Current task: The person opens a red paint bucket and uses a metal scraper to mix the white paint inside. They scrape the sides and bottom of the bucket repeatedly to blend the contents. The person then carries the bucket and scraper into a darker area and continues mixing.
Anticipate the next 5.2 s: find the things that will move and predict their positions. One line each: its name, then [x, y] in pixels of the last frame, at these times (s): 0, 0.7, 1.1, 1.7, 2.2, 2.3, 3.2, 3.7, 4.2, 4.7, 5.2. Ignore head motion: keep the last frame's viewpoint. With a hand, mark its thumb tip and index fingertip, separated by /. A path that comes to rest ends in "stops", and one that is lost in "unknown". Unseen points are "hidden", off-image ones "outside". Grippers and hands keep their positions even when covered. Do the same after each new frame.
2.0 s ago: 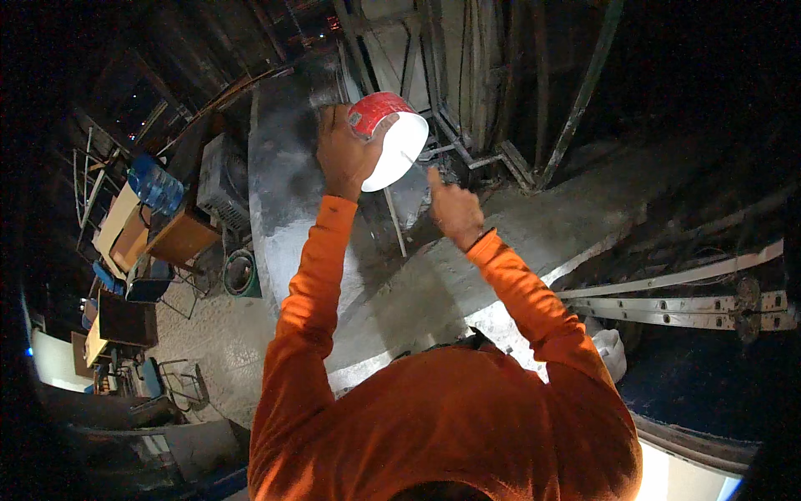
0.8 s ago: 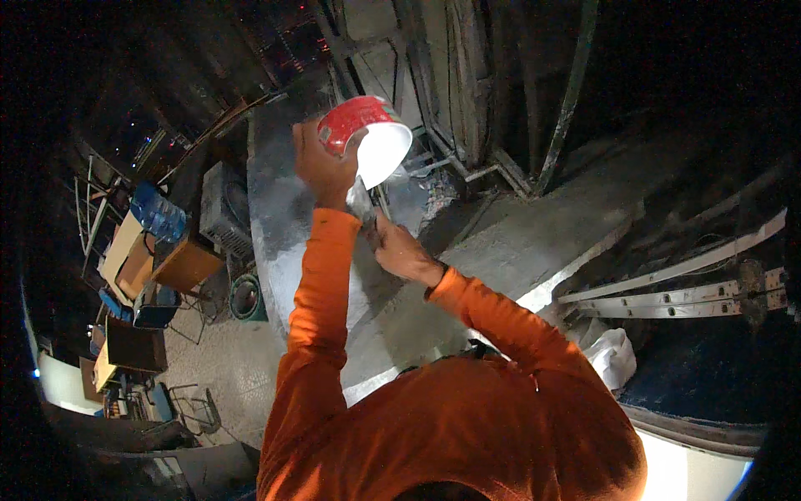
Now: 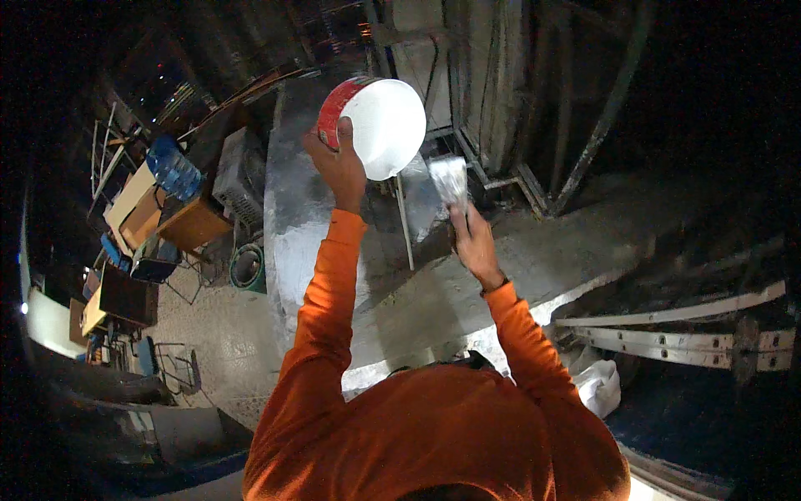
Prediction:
red and green paint bucket with white inside: [374, 127] [388, 117] [401, 137] [382, 150] [390, 150] [385, 153] [384, 136] [374, 124] [387, 134] [377, 142] [399, 138]
metal scraper: [452, 192] [482, 163] [479, 151] [471, 133] [401, 191] [405, 182] [396, 195] [452, 151] [460, 138] [406, 151] [410, 180]
left hand: [344, 120]/[325, 125] [349, 145]/[332, 130] [400, 177]/[399, 156] [353, 153]/[330, 140] [372, 143]/[344, 133] [365, 148]/[337, 137] [364, 142]/[328, 125] [351, 151]/[310, 130] [375, 189]/[332, 158] [344, 170]/[322, 151] [369, 159]/[341, 142]
right hand: [451, 218]/[452, 200] [461, 172]/[469, 161] [460, 159]/[470, 143] [474, 159]/[475, 148] [427, 207]/[413, 183] [432, 199]/[420, 177] [401, 201]/[407, 200] [445, 174]/[451, 170] [451, 157]/[463, 142] [432, 186]/[428, 146] [427, 200]/[414, 175]

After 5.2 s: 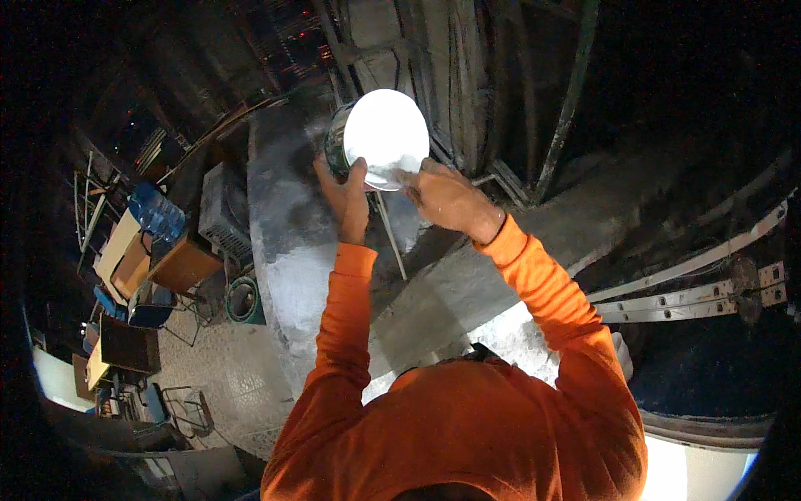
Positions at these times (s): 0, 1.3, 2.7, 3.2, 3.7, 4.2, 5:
red and green paint bucket with white inside: [379, 140] [390, 171] [405, 191] [399, 185] [377, 153] [385, 149] [370, 167]
metal scraper: [396, 177] [401, 157] [411, 179] [404, 191] [396, 176] [400, 170] [377, 197]
left hand: [354, 163]/[326, 153] [357, 154]/[344, 144] [380, 171]/[366, 162] [367, 164]/[356, 155] [360, 181]/[328, 169] [378, 187]/[338, 171] [364, 192]/[329, 188]
right hand: [413, 193]/[398, 172] [415, 179]/[416, 177] [422, 191]/[419, 189] [424, 202]/[412, 194] [410, 214]/[403, 183] [408, 192]/[408, 170] [386, 201]/[386, 202]

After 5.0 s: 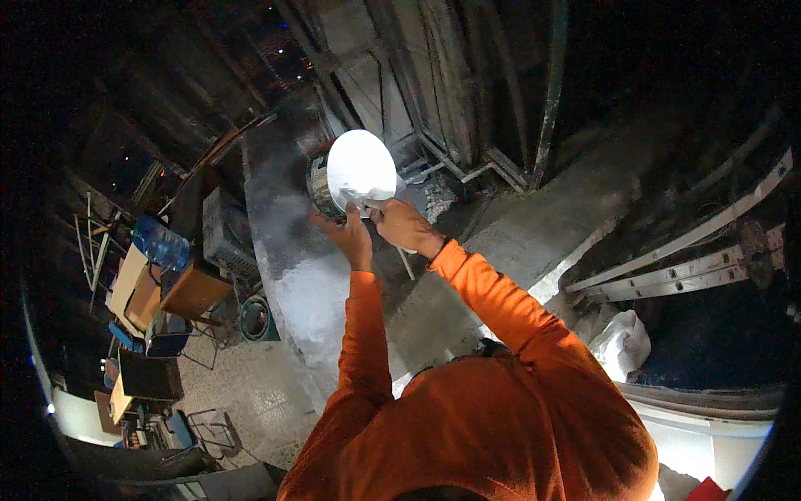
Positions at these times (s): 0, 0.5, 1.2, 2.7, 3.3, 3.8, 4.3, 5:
red and green paint bucket with white inside: [354, 174] [352, 175] [367, 162] [361, 156] [364, 169] [369, 174] [361, 164] [343, 167]
metal scraper: [364, 204] [364, 198] [366, 184] [361, 174] [355, 171] [360, 170] [358, 188] [353, 185]
right hand: [373, 207]/[375, 208] [367, 204]/[374, 209] [374, 203]/[371, 196] [368, 186]/[373, 180] [359, 195]/[366, 186] [366, 183]/[374, 181] [359, 208]/[366, 199] [354, 191]/[359, 186]

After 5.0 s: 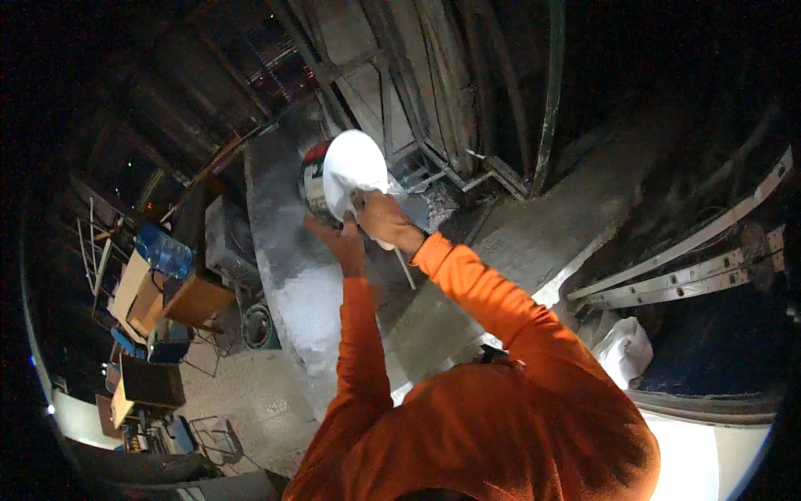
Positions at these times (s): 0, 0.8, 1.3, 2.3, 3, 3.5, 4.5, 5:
red and green paint bucket with white inside: [344, 177] [337, 178] [324, 165] [351, 141] [336, 152] [327, 142] [335, 151] [337, 150]
metal scraper: [354, 194] [359, 185] [347, 193] [377, 162] [365, 151] [346, 185] [359, 208] [375, 187]
left hand: [352, 210]/[312, 203] [344, 211]/[304, 205] [330, 202]/[286, 200] [324, 163]/[296, 142] [319, 169]/[290, 140] [316, 165]/[279, 133] [323, 159]/[294, 132] [324, 145]/[299, 125]
right hand: [355, 201]/[360, 195] [353, 183]/[355, 199] [347, 198]/[350, 203] [393, 176]/[382, 167] [388, 159]/[374, 148] [355, 202]/[352, 187] [355, 208]/[359, 210] [380, 200]/[388, 191]

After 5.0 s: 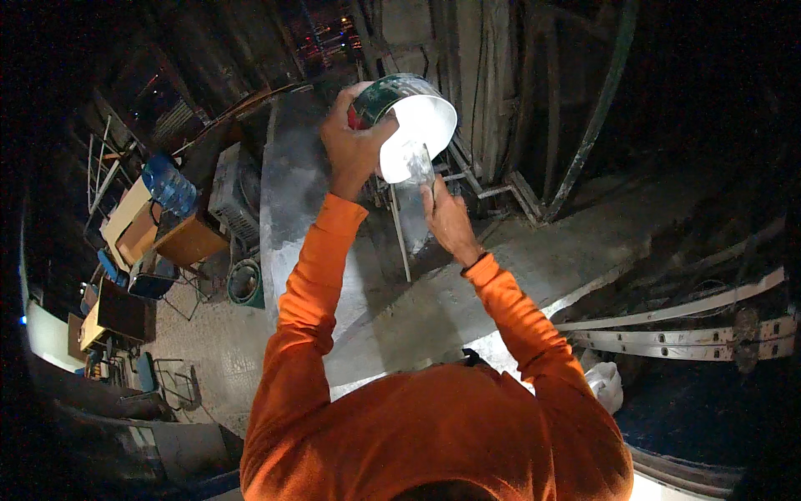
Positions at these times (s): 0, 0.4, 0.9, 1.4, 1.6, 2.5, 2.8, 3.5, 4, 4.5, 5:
red and green paint bucket with white inside: [405, 125] [400, 128] [396, 142] [406, 134] [408, 153] [413, 182] [407, 180] [417, 184] [407, 180] [394, 178] [397, 179]
metal scraper: [423, 174] [405, 189] [409, 188] [476, 146] [479, 130] [436, 136] [502, 123] [413, 168] [398, 169] [422, 168] [394, 159]
left hand: [393, 116]/[373, 88] [386, 121]/[362, 96] [384, 138]/[362, 110] [377, 161]/[352, 146] [384, 179]/[361, 155] [373, 165]/[368, 156] [360, 168]/[361, 158] [386, 174]/[372, 154] [383, 177]/[365, 152] [369, 185]/[348, 158] [366, 186]/[351, 157]
right hand: [425, 188]/[433, 181] [411, 197]/[415, 194] [422, 199]/[426, 191] [454, 158]/[471, 142] [466, 153]/[474, 140] [447, 153]/[457, 146] [475, 146]/[481, 159] [446, 192]/[425, 162] [430, 202]/[412, 166] [433, 193]/[426, 167] [427, 189]/[407, 158]

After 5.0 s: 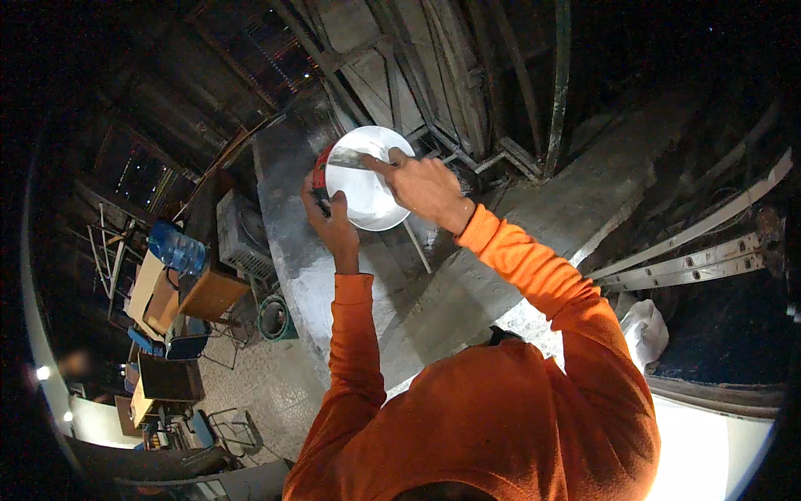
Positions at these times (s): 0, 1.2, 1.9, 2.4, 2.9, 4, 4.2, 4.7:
red and green paint bucket with white inside: [367, 178] [374, 176] [394, 157] [391, 164] [385, 167] [383, 168] [386, 176] [370, 164]
metal scraper: [357, 160] [386, 154] [388, 155] [377, 162] [371, 185] [362, 170] [380, 201] [415, 136]
left hand: [339, 194]/[318, 172] [348, 203]/[319, 178] [354, 184]/[332, 155] [353, 184]/[334, 154] [343, 172]/[337, 141] [332, 173]/[338, 149] [356, 169]/[353, 134] [344, 165]/[330, 126]
right hand: [396, 178]/[368, 156] [405, 181]/[394, 156] [384, 162]/[379, 169] [381, 174]/[383, 181] [382, 196]/[384, 192] [380, 187]/[386, 181] [403, 202]/[396, 194] [439, 159]/[434, 143]

